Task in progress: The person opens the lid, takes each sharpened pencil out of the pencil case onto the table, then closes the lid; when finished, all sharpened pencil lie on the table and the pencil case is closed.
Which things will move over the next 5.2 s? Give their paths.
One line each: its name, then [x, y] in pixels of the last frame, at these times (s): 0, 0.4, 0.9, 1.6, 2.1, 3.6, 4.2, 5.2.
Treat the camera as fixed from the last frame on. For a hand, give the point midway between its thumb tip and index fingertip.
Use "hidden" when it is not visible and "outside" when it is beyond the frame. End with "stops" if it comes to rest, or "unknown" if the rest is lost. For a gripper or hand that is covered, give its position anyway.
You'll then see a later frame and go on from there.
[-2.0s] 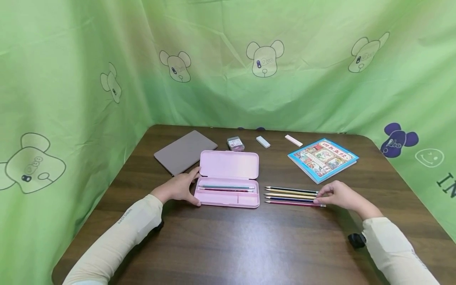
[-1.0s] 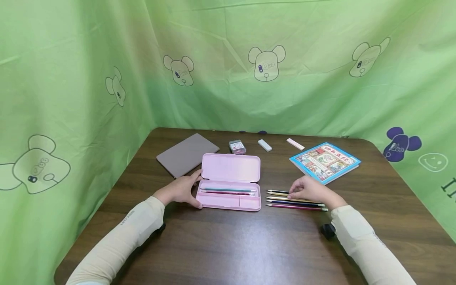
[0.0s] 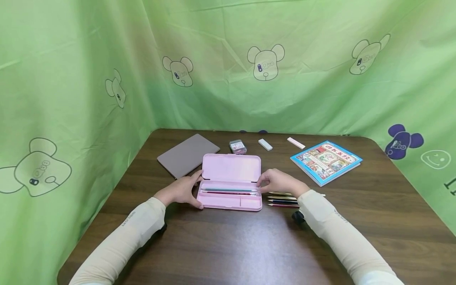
red pencil: [231, 192] [231, 192] [230, 191] [245, 186] [268, 187] [296, 210] stops
right hand: [261, 192] [257, 194] [257, 194] [274, 189] [297, 193] [330, 214] [316, 202] [274, 193]

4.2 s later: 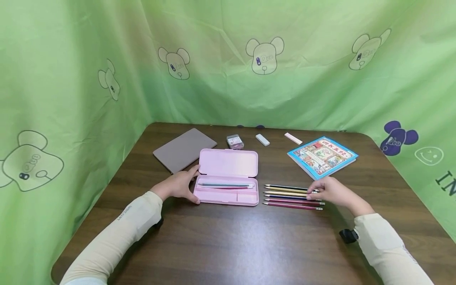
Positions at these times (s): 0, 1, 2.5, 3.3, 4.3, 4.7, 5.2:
teal pencil: [226, 185] [226, 185] [226, 186] [242, 183] [277, 193] [287, 200] [291, 209]
right hand: [312, 198] [271, 189] [253, 189] [272, 187] [307, 200] [319, 209] [324, 217]

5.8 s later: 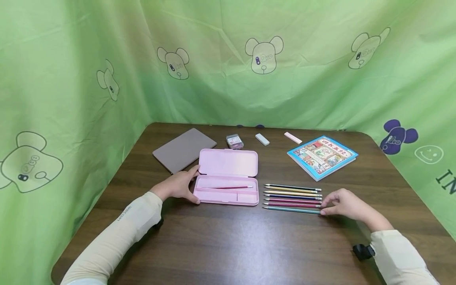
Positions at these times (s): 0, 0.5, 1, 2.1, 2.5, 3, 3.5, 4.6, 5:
red pencil: [227, 188] [227, 188] [227, 188] [227, 188] [227, 188] [227, 188] [227, 188] [238, 183] [248, 185]
right hand: [326, 213] [323, 211] [314, 204] [275, 189] [265, 185] [255, 186] [254, 190] [270, 188] [280, 190]

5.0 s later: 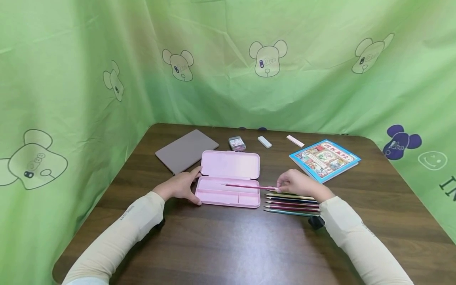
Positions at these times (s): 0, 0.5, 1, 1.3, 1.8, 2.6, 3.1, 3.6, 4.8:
red pencil: [249, 187] [264, 191] [281, 198] [290, 201] [294, 215] stops
right hand: [282, 193] [297, 197] [313, 206] [326, 211] [331, 222] [326, 216] [319, 211] [311, 209] [289, 198]

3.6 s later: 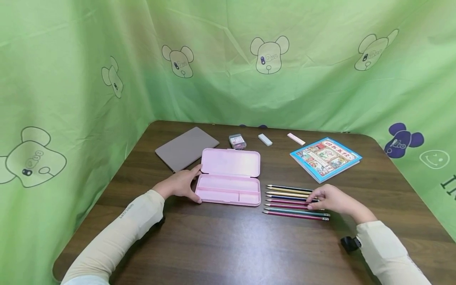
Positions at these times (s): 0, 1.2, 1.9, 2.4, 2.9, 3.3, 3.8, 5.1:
pink pencil case: [229, 178] [229, 178] [229, 178] [229, 178] [229, 178] [229, 179] [228, 189] [228, 190]
right hand: [312, 208] [289, 197] [275, 187] [266, 173] [262, 165] [265, 168] [266, 188] [255, 194]

